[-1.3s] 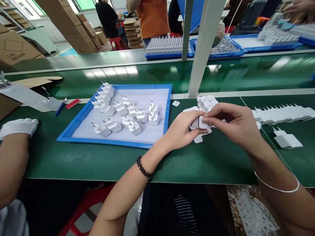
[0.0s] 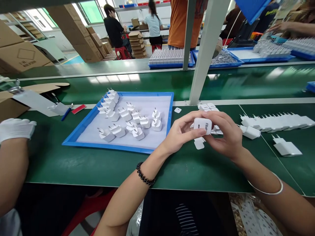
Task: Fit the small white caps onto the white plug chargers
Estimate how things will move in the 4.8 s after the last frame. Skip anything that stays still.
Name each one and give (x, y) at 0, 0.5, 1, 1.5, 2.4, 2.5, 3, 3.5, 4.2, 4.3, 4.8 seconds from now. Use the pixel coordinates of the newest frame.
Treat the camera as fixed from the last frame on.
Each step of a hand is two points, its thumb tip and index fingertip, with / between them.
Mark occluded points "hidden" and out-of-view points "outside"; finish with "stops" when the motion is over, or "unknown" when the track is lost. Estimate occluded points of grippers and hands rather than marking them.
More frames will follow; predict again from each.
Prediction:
white plug charger: (202, 125) (196, 132) (194, 132) (196, 136) (200, 127) (199, 130) (197, 125) (195, 124) hidden hidden hidden
small white cap: (203, 127) (198, 133) (197, 133) (199, 137) (202, 127) (200, 130) (199, 124) (200, 118) hidden hidden hidden
left hand: (209, 134)/(209, 118) (212, 134)/(205, 125) (211, 136)/(207, 127) (198, 125)/(202, 130) (199, 127)/(211, 116) (196, 124)/(212, 117) (205, 127)/(214, 116) (207, 128)/(205, 110) (155, 131)/(152, 128) (155, 130)/(152, 127) (169, 114)/(165, 111)
right hand: (203, 128)/(200, 115) (202, 132)/(194, 126) (202, 132)/(194, 128) (200, 133)/(192, 130) (194, 133)/(197, 126) (194, 133)/(195, 127) (194, 132)/(195, 126) (196, 128)/(195, 115) (198, 129)/(196, 129) (198, 129)/(196, 129) (237, 130)/(251, 131)

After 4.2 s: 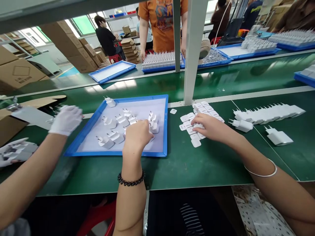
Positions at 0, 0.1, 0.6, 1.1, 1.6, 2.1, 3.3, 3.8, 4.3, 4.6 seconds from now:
white plug charger: (243, 125) (243, 125) (239, 125) (202, 140) (176, 116) (177, 120) (185, 123) stops
small white cap: (196, 143) (196, 143) (196, 143) (195, 144) (195, 145) (194, 155) (200, 113) (196, 116) (194, 121) (194, 121)
left hand: (152, 134)/(149, 131) (152, 133)/(149, 131) (164, 117)/(160, 114) (207, 144)/(206, 131) (185, 119)/(180, 111) (193, 123)/(184, 114) (193, 125)/(193, 118) (190, 123)/(191, 116) (192, 125)/(194, 116) (192, 125)/(194, 116)
right hand: (194, 128)/(192, 128) (193, 128)/(191, 129) (232, 125)/(244, 125) (202, 134)/(201, 123) (197, 150)/(195, 143) (187, 155)/(194, 153) (201, 114)/(200, 113) (199, 116)/(194, 109) (196, 121)/(190, 116) (196, 121)/(190, 116)

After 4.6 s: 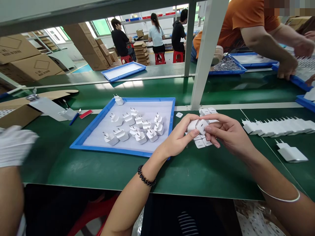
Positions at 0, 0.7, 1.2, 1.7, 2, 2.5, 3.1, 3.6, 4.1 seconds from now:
left hand: (200, 131)/(203, 121) (203, 133)/(206, 125) (201, 129)/(206, 125) (199, 127)/(204, 127) (199, 127)/(203, 127) (206, 136)/(203, 130) (207, 136)/(204, 130) (207, 138)/(205, 132) (209, 139)/(203, 133)
right hand: (204, 127)/(198, 121) (203, 131)/(199, 119) (204, 130)/(201, 120) (202, 130)/(200, 119) (202, 130)/(200, 120) (201, 130)/(202, 124) (203, 131)/(202, 128) (202, 132)/(200, 127) (201, 133)/(204, 128)

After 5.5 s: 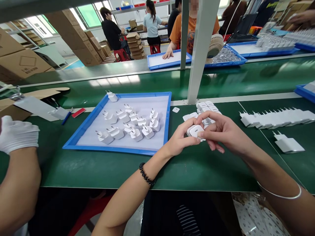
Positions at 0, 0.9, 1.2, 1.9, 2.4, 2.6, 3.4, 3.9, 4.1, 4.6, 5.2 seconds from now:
left hand: (204, 142)/(201, 132) (203, 146)/(201, 130) (203, 143)/(200, 129) (207, 138)/(201, 126) (200, 136)/(200, 126) (198, 137)/(200, 126) (197, 138)/(201, 126) (202, 136)/(201, 125) (203, 136)/(199, 124) (204, 134)/(198, 128) (202, 141)/(197, 127)
right hand: (196, 134)/(198, 127) (198, 136)/(196, 126) (197, 139)/(195, 125) (195, 136)/(194, 123) (197, 135)/(195, 125) (196, 135)/(195, 125) (195, 136)/(198, 125) (195, 135)/(198, 125) (194, 135)/(195, 118) (199, 127)/(194, 124) (195, 130)/(191, 124)

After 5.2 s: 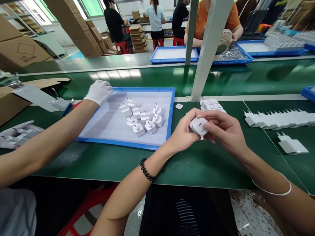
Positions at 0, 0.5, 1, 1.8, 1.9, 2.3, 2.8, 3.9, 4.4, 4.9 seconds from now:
white plug charger: (197, 126) (196, 127) (194, 126) (196, 127) (196, 127) (194, 124) (147, 95) hidden hidden hidden
white plug charger: (292, 146) (292, 146) (292, 146) (292, 146) (292, 146) (292, 146) (292, 146) (292, 146) (286, 143) (229, 155)
white plug charger: hidden hidden hidden hidden hidden (313, 145) (313, 145) (313, 145) (299, 142) (230, 146)
left hand: (207, 138)/(203, 123) (208, 140)/(201, 125) (204, 134)/(197, 124) (207, 135)/(202, 125) (206, 135)/(202, 126) (202, 133)/(196, 122) (152, 96)/(148, 84) (147, 93)/(145, 87) (159, 95)/(162, 90) (161, 99)/(166, 96)
right hand: (202, 125)/(197, 120) (200, 132)/(197, 121) (195, 132)/(195, 121) (201, 125)/(202, 125) (200, 125)/(202, 126) (195, 131)/(192, 120) (197, 119)/(198, 105) (248, 97)/(248, 93) (274, 140)/(293, 133) (226, 156)/(229, 140)

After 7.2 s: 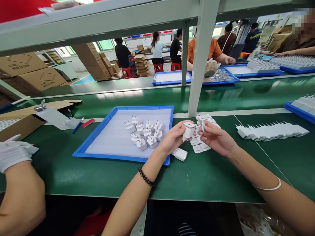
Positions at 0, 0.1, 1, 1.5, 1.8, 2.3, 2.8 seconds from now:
left hand: (189, 127)/(193, 123) (189, 126)/(189, 124) (194, 130)/(188, 122) (197, 135)/(201, 122) (197, 136)/(200, 121) (197, 136)/(202, 122) (198, 137)/(203, 123)

